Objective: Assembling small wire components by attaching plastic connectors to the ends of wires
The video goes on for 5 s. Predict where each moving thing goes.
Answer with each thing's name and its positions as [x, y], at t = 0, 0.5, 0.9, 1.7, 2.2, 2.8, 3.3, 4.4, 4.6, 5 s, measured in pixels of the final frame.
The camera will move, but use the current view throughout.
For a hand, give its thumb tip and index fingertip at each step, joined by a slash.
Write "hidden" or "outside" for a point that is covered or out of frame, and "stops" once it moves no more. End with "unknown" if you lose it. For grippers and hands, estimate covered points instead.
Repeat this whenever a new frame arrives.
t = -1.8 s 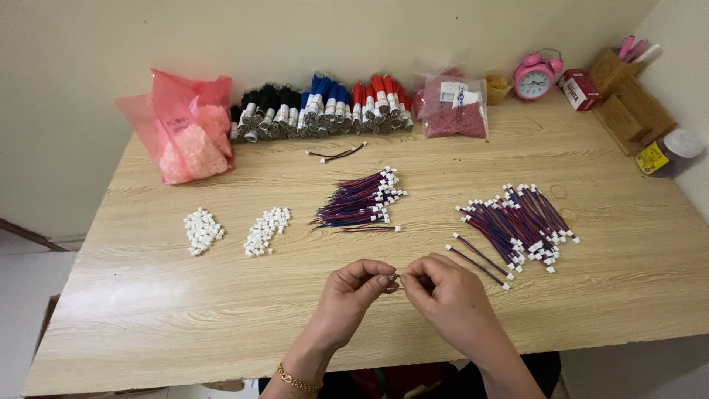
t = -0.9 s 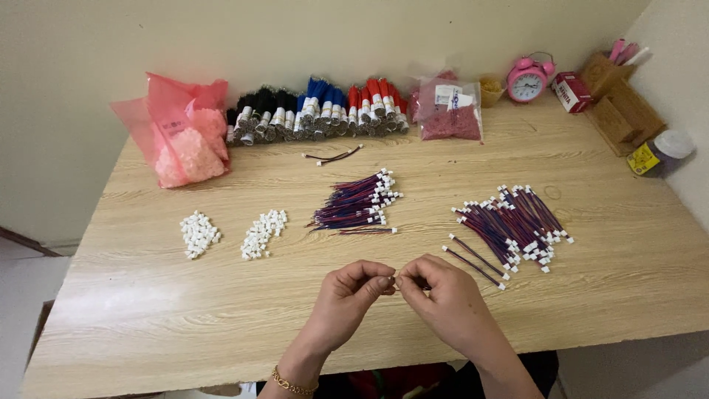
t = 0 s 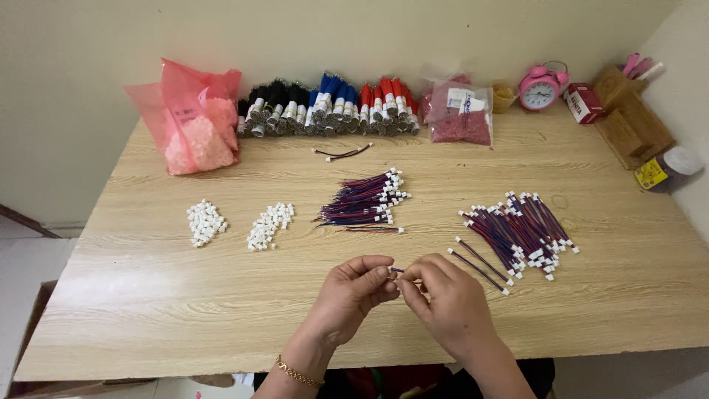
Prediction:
red and blue wire with white plug: [403, 273] [407, 275] [409, 275] [482, 278] stops
red and blue wire with white plug: [372, 229] [372, 229] [372, 229] [386, 237] [406, 254] [414, 260] [402, 277] [407, 265] stops
small white plastic connector: [391, 269] [394, 272] [403, 273] hidden hidden hidden [449, 256] stops
left hand: [385, 272]/[390, 263] [388, 276]/[393, 267] [401, 276]/[401, 270] [382, 236]/[378, 238] [406, 263]/[409, 256] [386, 265]/[385, 276] [395, 275]/[396, 278] [395, 263]/[397, 265] stops
right hand: [402, 281]/[407, 282] [409, 279]/[415, 282] [412, 280]/[414, 280] [427, 258]/[429, 250] [416, 256]/[411, 256] [454, 249]/[472, 235] [407, 279]/[409, 282] [412, 271]/[413, 274] [412, 272]/[410, 272] [408, 270]/[406, 277]

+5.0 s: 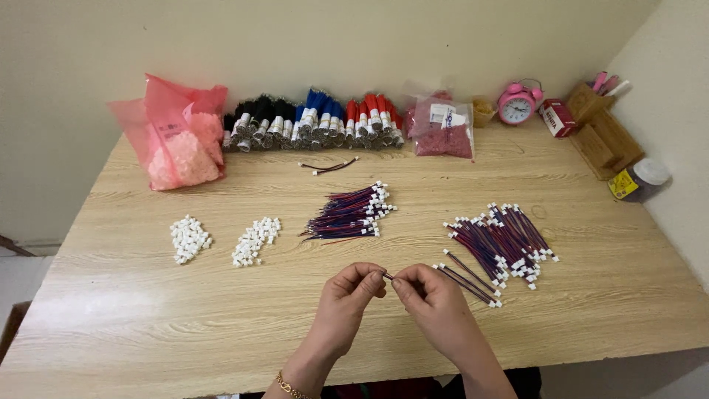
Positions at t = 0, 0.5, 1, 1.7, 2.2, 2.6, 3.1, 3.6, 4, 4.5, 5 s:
red and blue wire with white plug: [390, 277] [389, 275] [392, 272] [375, 287] [367, 289] [377, 293] [383, 294] [379, 294] [378, 294] [381, 296] [382, 299]
small white plastic connector: hidden hidden hidden hidden [280, 260] [370, 285] [373, 290] [369, 289] [369, 289] [371, 291] [376, 293]
left hand: [381, 275]/[384, 276] [377, 276]/[384, 269] [377, 274]/[383, 272] [275, 262]/[270, 255] [286, 263]/[285, 258] [362, 285]/[368, 278] [364, 289]/[372, 283] [362, 290]/[369, 283] [360, 289]/[369, 282] [365, 290]/[372, 284] [371, 293]/[377, 290]
right hand: [394, 282]/[392, 289] [398, 282]/[396, 286] [397, 279]/[397, 275] [386, 289]/[386, 296] [376, 292]/[376, 298] [386, 296]/[385, 302] [389, 297]/[389, 305] [386, 297]/[387, 307] stops

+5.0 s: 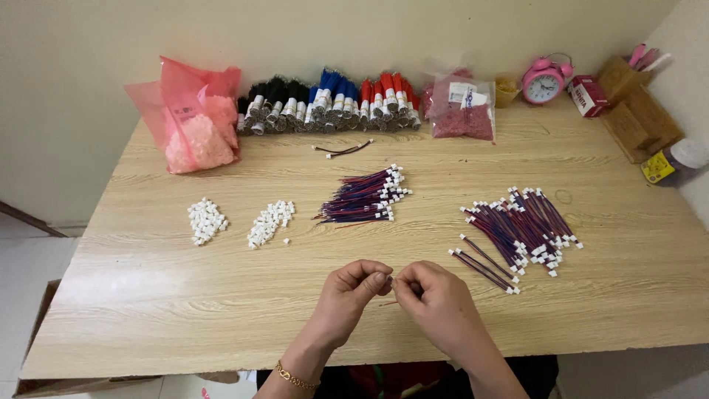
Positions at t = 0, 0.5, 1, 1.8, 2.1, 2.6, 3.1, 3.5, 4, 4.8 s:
red and blue wire with white plug: [393, 283] [393, 273] [396, 271] [460, 268] [495, 284] [471, 274] stops
red and blue wire with white plug: hidden hidden hidden [372, 218] [373, 218] [385, 235] [403, 260] [410, 258] [394, 276] [394, 270]
small white plastic connector: [388, 277] [385, 268] [386, 270] [439, 256] [442, 253] [446, 248] stops
left hand: [384, 276]/[389, 274] [379, 265]/[384, 260] [379, 269]/[386, 264] [371, 222]/[369, 215] [370, 218]/[366, 215] [382, 228]/[379, 231] [397, 264]/[403, 263] [376, 265]/[375, 273] [386, 272]/[389, 279] [385, 270]/[386, 274]
right hand: [398, 286]/[400, 296] [393, 285]/[389, 280] [404, 281]/[405, 284] [448, 264]/[452, 261] [438, 259]/[441, 255] [393, 244]/[397, 228] [414, 261]/[411, 256] [452, 255]/[457, 239] [400, 278]/[399, 286] [401, 276]/[402, 280]

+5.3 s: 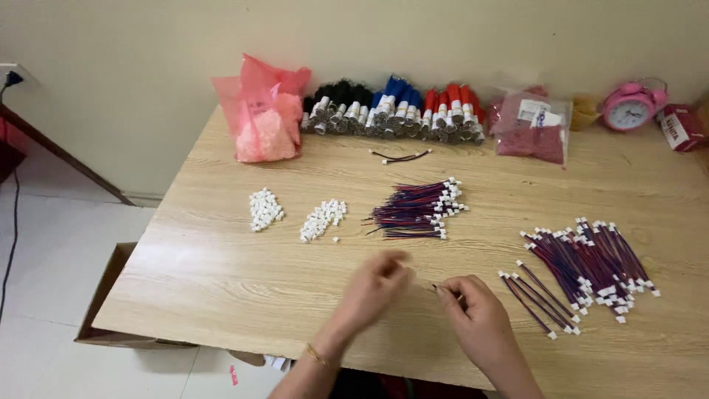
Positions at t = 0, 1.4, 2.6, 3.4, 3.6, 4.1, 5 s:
red and blue wire with white plug: [440, 290] [451, 293] [447, 292] [449, 295] [448, 296] [451, 285] [454, 287]
small white plastic connector: [336, 239] [437, 286] [435, 285] [439, 291] [441, 292] [437, 279] [441, 283]
left hand: [406, 273]/[407, 260] [427, 283]/[435, 277] [426, 283]/[433, 278] [431, 286]/[437, 285] [436, 287]/[442, 286] [429, 277]/[434, 272] [433, 282]/[439, 278]
right hand: [441, 290]/[439, 296] [450, 299]/[450, 306] [445, 296]/[445, 306] [447, 297]/[448, 307] [446, 295]/[448, 306] [445, 299]/[445, 291] [456, 293]/[460, 298]

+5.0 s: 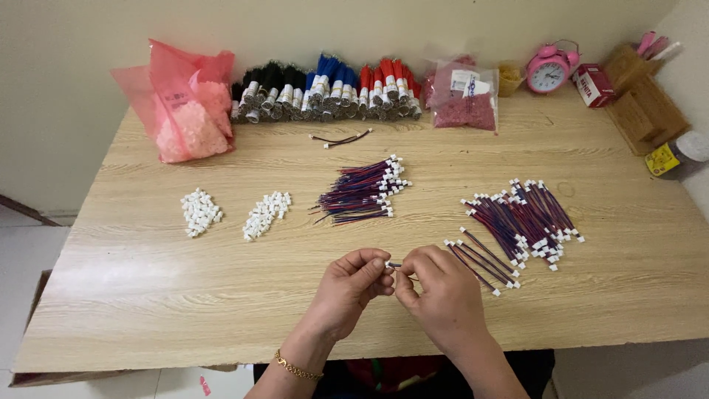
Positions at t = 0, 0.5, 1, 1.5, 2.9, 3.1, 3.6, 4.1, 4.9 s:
red and blue wire with white plug: [398, 266] [399, 267] [457, 266] [475, 274] stops
red and blue wire with white plug: hidden hidden [370, 215] [385, 235] [391, 266] [410, 258] [407, 259] [396, 261] [396, 262]
small white plastic connector: [388, 264] [418, 258] [440, 253] hidden hidden hidden hidden hidden hidden
left hand: [382, 263]/[387, 258] [393, 264]/[399, 263] [370, 221]/[365, 216] [375, 237]/[374, 236] [407, 265]/[411, 268] [389, 260]/[391, 269] [379, 262]/[382, 271] [378, 254]/[387, 258] [389, 264]/[389, 264]
right hand: [403, 271]/[406, 275] [400, 266]/[404, 268] [447, 256]/[450, 252] [401, 235]/[403, 221] [417, 267]/[416, 260] [438, 258]/[436, 248] [435, 256]/[438, 241] [405, 268]/[401, 270] [405, 269]/[402, 262]

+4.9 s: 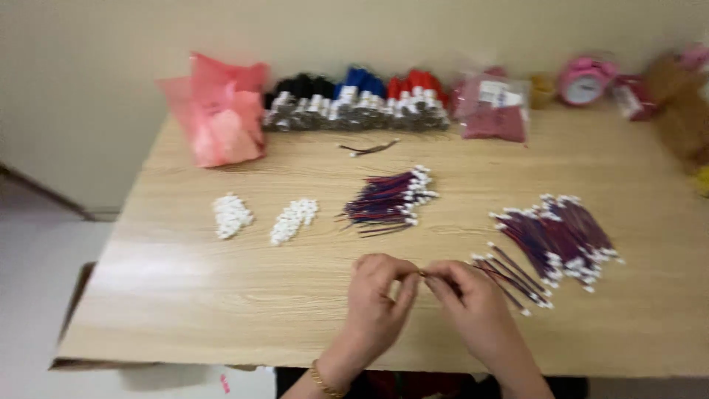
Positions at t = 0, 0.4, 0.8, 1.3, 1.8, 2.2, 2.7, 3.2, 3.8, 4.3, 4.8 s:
left hand: [415, 275]/[415, 276] [346, 236]/[342, 230] [306, 221]/[301, 226] [326, 225]/[325, 224] [406, 267]/[414, 262] [407, 269]/[413, 266] [406, 270]/[411, 268] [412, 274]/[414, 271] [403, 264]/[408, 261] [408, 268]/[412, 265] [419, 270]/[420, 267]
right hand: [431, 281]/[428, 274] [436, 278]/[433, 283] [425, 275]/[424, 281] [422, 280]/[422, 285] [433, 290]/[432, 289] [434, 289]/[432, 289] [430, 289]/[430, 293] [428, 288]/[431, 295] [423, 292]/[418, 284] [434, 286]/[435, 288] [433, 281]/[435, 284]

